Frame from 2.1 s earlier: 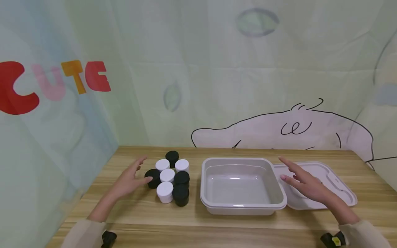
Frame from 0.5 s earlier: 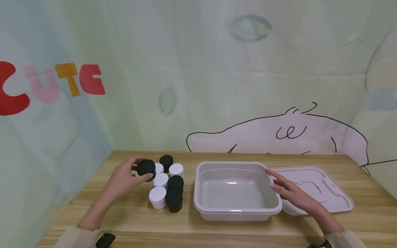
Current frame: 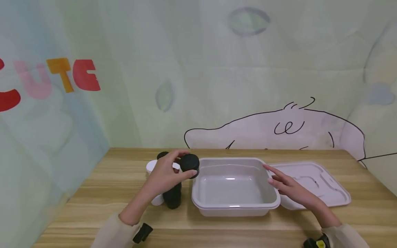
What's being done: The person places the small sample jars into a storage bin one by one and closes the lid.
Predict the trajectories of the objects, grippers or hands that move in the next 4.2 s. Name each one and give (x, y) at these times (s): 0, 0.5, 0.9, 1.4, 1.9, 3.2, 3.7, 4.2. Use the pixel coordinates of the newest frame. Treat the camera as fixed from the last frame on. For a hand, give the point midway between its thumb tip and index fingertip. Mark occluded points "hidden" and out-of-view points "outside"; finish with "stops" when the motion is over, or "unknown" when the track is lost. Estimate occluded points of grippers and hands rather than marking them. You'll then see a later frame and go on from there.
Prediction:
small black jar: (189, 165) (229, 176) (247, 185) (259, 191) (259, 194) stops
left hand: (186, 161) (224, 173) (242, 182) (251, 190) (252, 193) (170, 174) (155, 181) (152, 189)

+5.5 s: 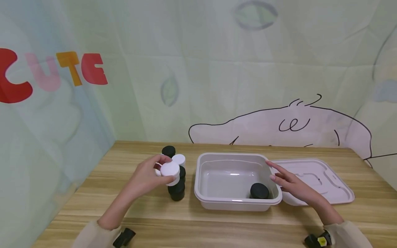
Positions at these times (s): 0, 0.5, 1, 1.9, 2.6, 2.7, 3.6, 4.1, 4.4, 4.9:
small white jar: (171, 173) (200, 171) (228, 179) (243, 190) stops
small black jar: (176, 192) (176, 192) (176, 192) (176, 192) (176, 192) (176, 191) (176, 189) (177, 190) (175, 188) (182, 176)
left hand: (167, 169) (195, 169) (223, 177) (236, 188) (218, 181) (209, 179) (172, 183) (171, 187) (170, 184) (177, 172)

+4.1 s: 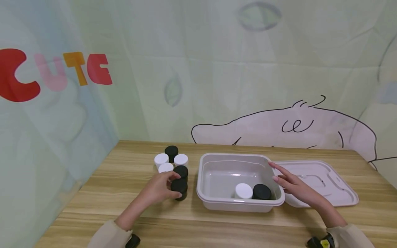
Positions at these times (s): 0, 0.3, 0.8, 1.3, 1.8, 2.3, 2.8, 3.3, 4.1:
small black jar: (179, 189) (178, 188) (185, 175) (210, 174) (222, 179) (224, 187) (227, 190) stops
left hand: (174, 186) (173, 183) (180, 171) (204, 171) (215, 176) (216, 186) (218, 191) (195, 168) (161, 167)

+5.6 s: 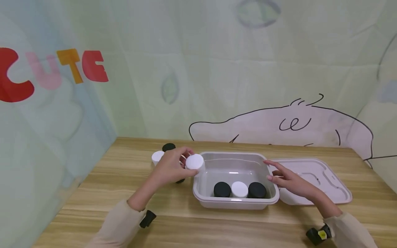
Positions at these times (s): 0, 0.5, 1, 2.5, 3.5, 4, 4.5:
small white jar: (195, 165) (208, 177) (210, 183) (208, 186) stops
small black jar: (180, 181) (180, 181) (180, 181) (177, 173) (179, 163) (196, 157) (226, 159)
left hand: (189, 163) (202, 176) (203, 182) (172, 168) (174, 160) (191, 154) (221, 156)

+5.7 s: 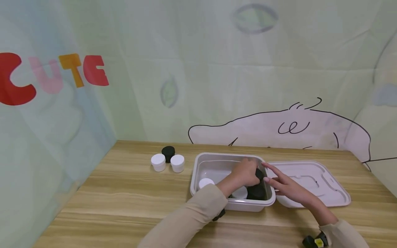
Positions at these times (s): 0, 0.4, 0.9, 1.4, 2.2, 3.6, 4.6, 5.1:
small black jar: (258, 176) (256, 181) (252, 182) stops
small white jar: (158, 162) (158, 162) (158, 162) (158, 162) (158, 164) (176, 148) (230, 165) (236, 174)
left hand: (248, 177) (244, 180) (228, 158) (183, 147) (153, 156) (171, 145) (226, 162) (231, 172)

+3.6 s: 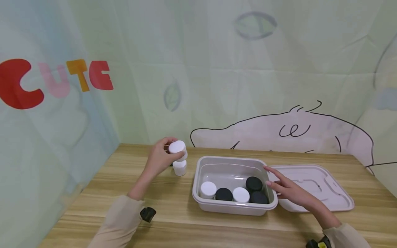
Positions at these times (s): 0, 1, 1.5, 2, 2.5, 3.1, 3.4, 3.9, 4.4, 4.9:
small white jar: (178, 150) (232, 167) (238, 176) (238, 181) stops
small white jar: (180, 168) (180, 168) (180, 168) (180, 168) (180, 168) (180, 168) (180, 166) (180, 166) (181, 161) (188, 155)
left hand: (174, 147) (228, 164) (233, 174) (230, 178) (216, 163) (178, 153) (175, 158) (174, 162) (176, 157) (183, 153)

